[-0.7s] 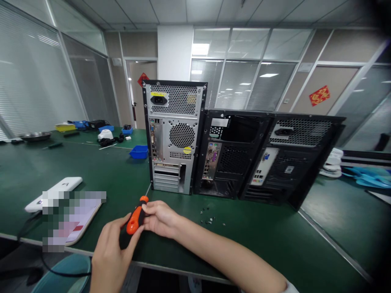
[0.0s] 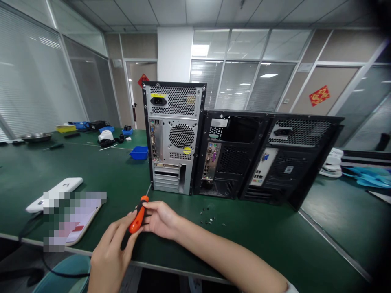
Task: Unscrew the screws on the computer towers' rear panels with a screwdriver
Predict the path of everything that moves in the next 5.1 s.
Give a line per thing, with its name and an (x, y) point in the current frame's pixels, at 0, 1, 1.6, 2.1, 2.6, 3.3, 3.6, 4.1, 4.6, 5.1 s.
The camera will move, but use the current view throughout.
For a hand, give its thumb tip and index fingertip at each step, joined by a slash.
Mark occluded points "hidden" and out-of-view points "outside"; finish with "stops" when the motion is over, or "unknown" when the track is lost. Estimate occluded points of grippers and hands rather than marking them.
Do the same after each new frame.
left hand: (138, 230)/(137, 214) (132, 234)/(140, 217) (127, 239)/(141, 221) (125, 241)/(141, 225) (124, 239)/(141, 224) (141, 229)/(125, 215) (140, 223)/(128, 220) (139, 220)/(130, 223) (142, 221)/(135, 222) (142, 228)/(139, 224)

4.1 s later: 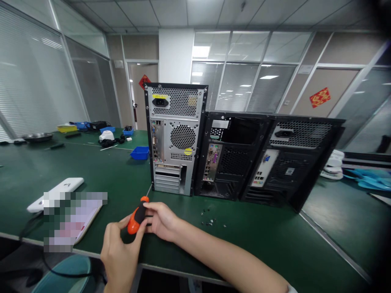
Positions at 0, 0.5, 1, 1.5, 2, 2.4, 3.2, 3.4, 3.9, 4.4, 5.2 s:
left hand: (141, 221)/(132, 224) (144, 222)/(137, 223) (144, 228)/(141, 225) (141, 229)/(141, 228) (141, 229)/(144, 223) (141, 230)/(151, 228) (148, 224)/(136, 210) (148, 221)/(140, 209) (147, 215)/(145, 206) (147, 217)/(145, 206) (143, 220)/(148, 208)
right hand: (143, 204)/(141, 210) (149, 207)/(143, 209) (150, 206)/(143, 209) (149, 205)/(143, 209) (145, 205)/(143, 209) (140, 207)/(142, 214) (141, 202)/(142, 209) (141, 203)/(143, 210) (143, 203)/(145, 208) (147, 203)/(143, 208) (148, 203)/(142, 208)

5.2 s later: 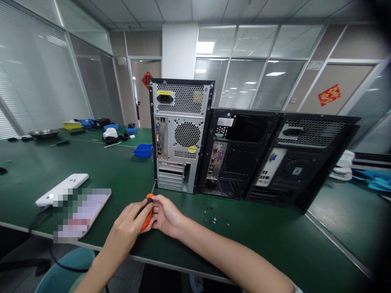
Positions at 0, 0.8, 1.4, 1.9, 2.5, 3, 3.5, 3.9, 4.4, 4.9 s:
left hand: (149, 216)/(153, 205) (139, 213)/(150, 210) (146, 217)/(156, 217) (141, 217)/(155, 212) (139, 222)/(152, 214) (144, 221)/(154, 208) (148, 216)/(140, 206) (151, 214)/(143, 204) (149, 212)/(140, 206) (155, 213)/(148, 205)
right hand: (153, 200)/(147, 204) (153, 200)/(148, 205) (152, 200)/(148, 204) (150, 198)/(147, 204) (146, 195)/(147, 204) (144, 197)/(147, 202) (144, 196)/(146, 201) (150, 195)/(148, 199) (152, 199)/(148, 202) (153, 199)/(153, 202)

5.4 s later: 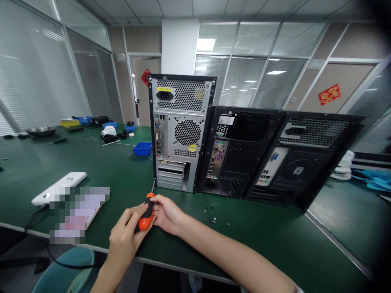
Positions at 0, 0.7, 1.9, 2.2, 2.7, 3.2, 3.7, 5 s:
left hand: (151, 219)/(148, 208) (143, 222)/(149, 210) (138, 225)/(154, 224) (140, 225)/(155, 227) (135, 219)/(153, 218) (128, 227)/(132, 210) (148, 227)/(133, 217) (143, 224)/(138, 215)
right hand: (151, 200)/(149, 205) (149, 199)/(145, 204) (144, 197)/(147, 206) stops

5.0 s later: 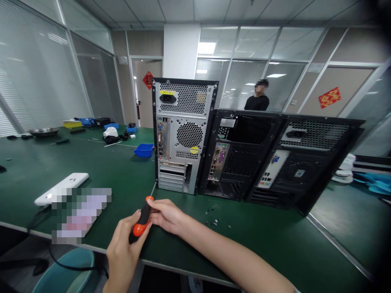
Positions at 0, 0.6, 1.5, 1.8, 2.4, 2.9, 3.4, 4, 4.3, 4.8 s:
left hand: (147, 225)/(142, 216) (144, 228)/(141, 217) (140, 231)/(141, 216) (141, 230)/(142, 216) (139, 230)/(143, 217) (138, 230)/(143, 217) (138, 230)/(145, 217) (136, 231)/(146, 220) stops
right hand: (146, 199)/(145, 207) (144, 199)/(144, 208) (144, 202)/(142, 209) (143, 203)/(141, 209) (143, 204)/(140, 210) stops

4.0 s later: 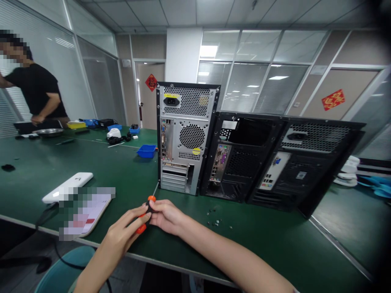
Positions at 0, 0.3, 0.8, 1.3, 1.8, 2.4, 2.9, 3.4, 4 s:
left hand: (142, 226)/(152, 216) (143, 227)/(152, 218) (143, 227)/(152, 219) (144, 227)/(151, 216) (147, 226)/(144, 216) (145, 224)/(145, 216) (148, 220)/(144, 219) (146, 221)/(145, 220) (142, 224)/(149, 214)

